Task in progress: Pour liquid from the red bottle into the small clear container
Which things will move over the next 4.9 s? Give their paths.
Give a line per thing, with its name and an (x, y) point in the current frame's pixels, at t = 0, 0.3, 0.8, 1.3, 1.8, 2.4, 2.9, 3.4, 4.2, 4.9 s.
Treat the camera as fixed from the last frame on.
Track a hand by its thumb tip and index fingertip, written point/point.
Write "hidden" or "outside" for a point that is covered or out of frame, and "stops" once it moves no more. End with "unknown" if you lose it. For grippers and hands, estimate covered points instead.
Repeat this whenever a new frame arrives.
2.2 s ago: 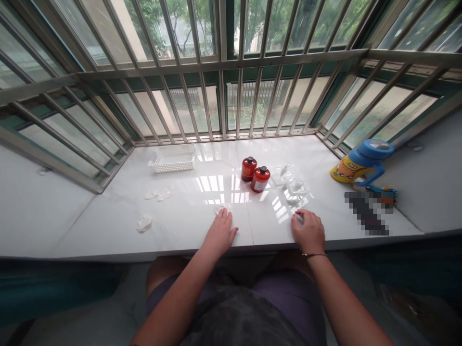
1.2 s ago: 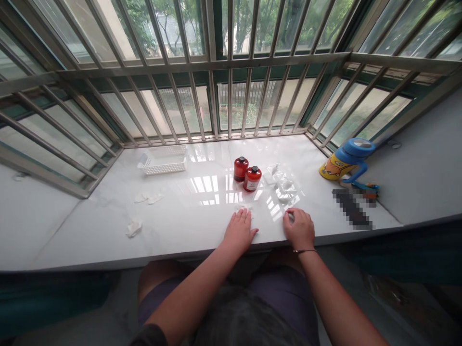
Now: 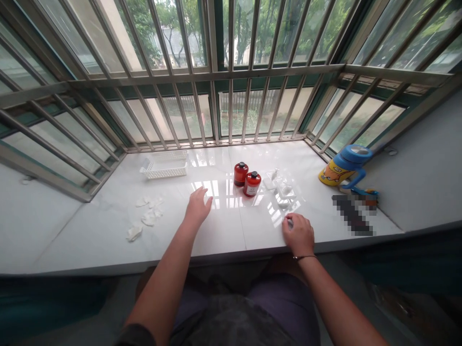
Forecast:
red bottle with white label: (240, 174) (242, 174) (225, 181) (187, 213) (183, 213) (184, 213) (184, 213) (184, 213) (183, 214) (196, 216)
small black bottle cap: (241, 164) (243, 164) hidden hidden hidden hidden hidden hidden (177, 209) (189, 209)
small clear square container: (272, 182) (272, 182) (272, 182) (272, 182) (272, 182) (264, 186) (222, 215) (222, 215) (221, 212) (247, 228)
clear faceted glass dish: (285, 194) (285, 194) (285, 194) (285, 194) (285, 194) (285, 194) (285, 194) (281, 191) (261, 178) (261, 178)
left hand: (210, 197)/(208, 190) (239, 176)/(242, 161) (232, 179)/(228, 175) (188, 206)/(185, 202) (185, 209)/(182, 206) (186, 209)/(182, 207) (186, 209)/(183, 207) (186, 209)/(182, 207) (189, 210)/(182, 201) (194, 206)/(196, 204)
right hand: (287, 221)/(287, 219) (286, 220)/(286, 219) (287, 220)/(286, 219) (270, 218)/(270, 212) (242, 193)/(241, 184) (260, 179)/(260, 177) (244, 207)/(240, 195) (276, 202)/(277, 189) (218, 217)/(221, 200) (243, 230)/(245, 220)

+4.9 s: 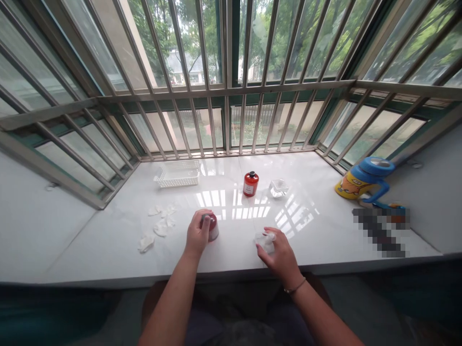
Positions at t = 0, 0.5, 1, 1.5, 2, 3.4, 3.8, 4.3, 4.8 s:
small black bottle cap: (205, 220) (208, 218) (208, 219) (209, 219) (209, 217) (209, 217) (209, 216) (192, 212) (183, 236)
left hand: (211, 217)/(212, 215) (214, 216)/(213, 214) (214, 217)/(214, 209) (216, 216)/(216, 217) (218, 217)/(212, 213) (218, 219)/(207, 214) (213, 221)/(212, 209) (196, 215)/(193, 207) (191, 234)/(187, 227)

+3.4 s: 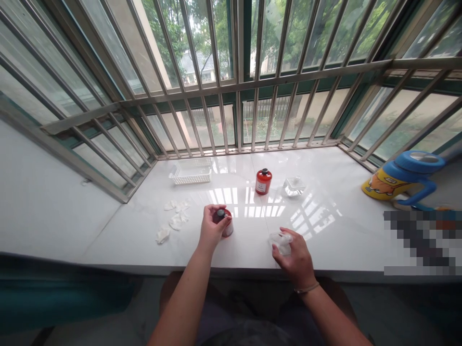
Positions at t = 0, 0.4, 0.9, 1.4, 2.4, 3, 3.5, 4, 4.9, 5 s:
small black bottle cap: (219, 213) (220, 212) (203, 208) (195, 231) (195, 235) (190, 236) stops
left hand: (229, 215)/(218, 210) (224, 217)/(223, 206) (207, 211)/(205, 203) (203, 228)/(199, 222) (194, 237)/(196, 231) (222, 249)/(220, 256) (276, 249)/(278, 232) (278, 245)/(277, 239) (286, 263)/(272, 234) (285, 261)/(271, 235)

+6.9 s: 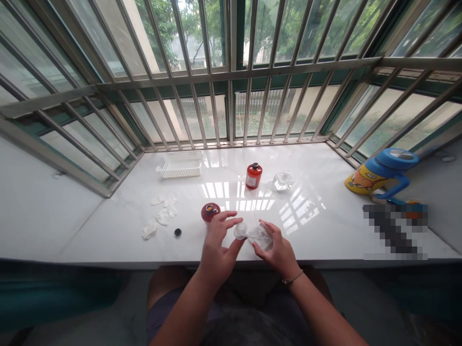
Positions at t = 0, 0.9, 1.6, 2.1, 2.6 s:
red bottle with white label: (211, 213) (211, 213) (211, 216) (211, 218) (228, 246)
small clear square container: (261, 237) (260, 238) (259, 235) (257, 230) (255, 229)
crumpled white tissue strip: (241, 231) hidden (157, 226) stops
left hand: (242, 235)/(241, 221) (166, 216)/(163, 213) (216, 223)/(201, 206) (222, 224)/(209, 211) (241, 259)/(231, 230)

